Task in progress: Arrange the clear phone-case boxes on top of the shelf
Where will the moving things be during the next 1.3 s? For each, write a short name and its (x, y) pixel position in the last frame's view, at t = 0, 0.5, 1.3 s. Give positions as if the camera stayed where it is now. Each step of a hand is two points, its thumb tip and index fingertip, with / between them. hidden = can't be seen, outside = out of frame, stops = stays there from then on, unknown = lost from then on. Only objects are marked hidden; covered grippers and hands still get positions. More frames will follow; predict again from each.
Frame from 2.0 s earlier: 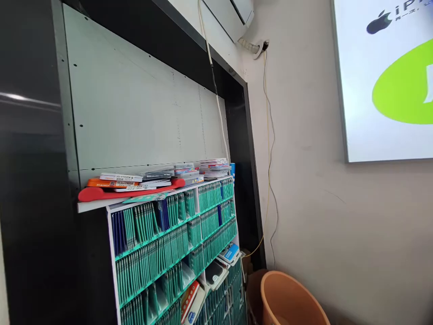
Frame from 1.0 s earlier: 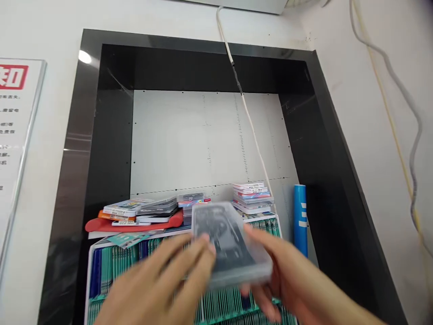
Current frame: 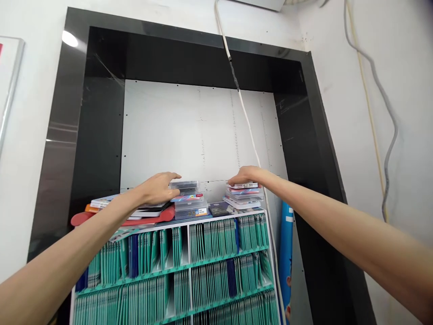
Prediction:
left hand: (180, 189)/(181, 178) (204, 189)/(208, 176) (242, 201)/(241, 192)

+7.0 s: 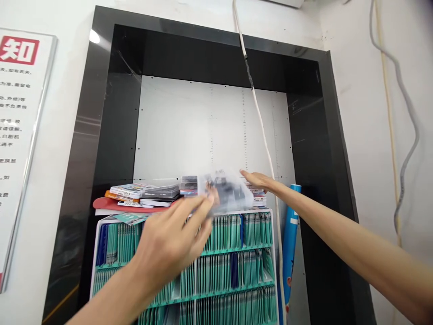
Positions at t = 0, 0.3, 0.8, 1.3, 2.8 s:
clear phone-case box with dark contents: (225, 191) (252, 171) (253, 180) hidden (244, 176)
left hand: (201, 219)/(213, 202) (246, 176)/(243, 169) (257, 188)/(249, 179) (189, 181)/(187, 175) (188, 196)/(187, 188)

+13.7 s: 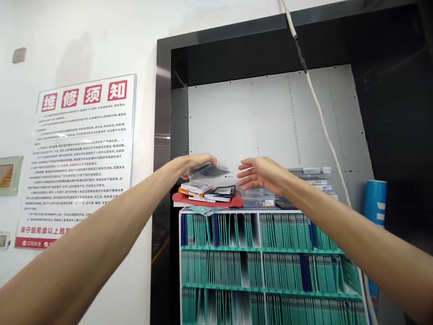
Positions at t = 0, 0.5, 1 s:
clear box with black phone case: (207, 170) (190, 242) outside
right hand: (241, 159)/(240, 166) (204, 233)/(177, 243) outside

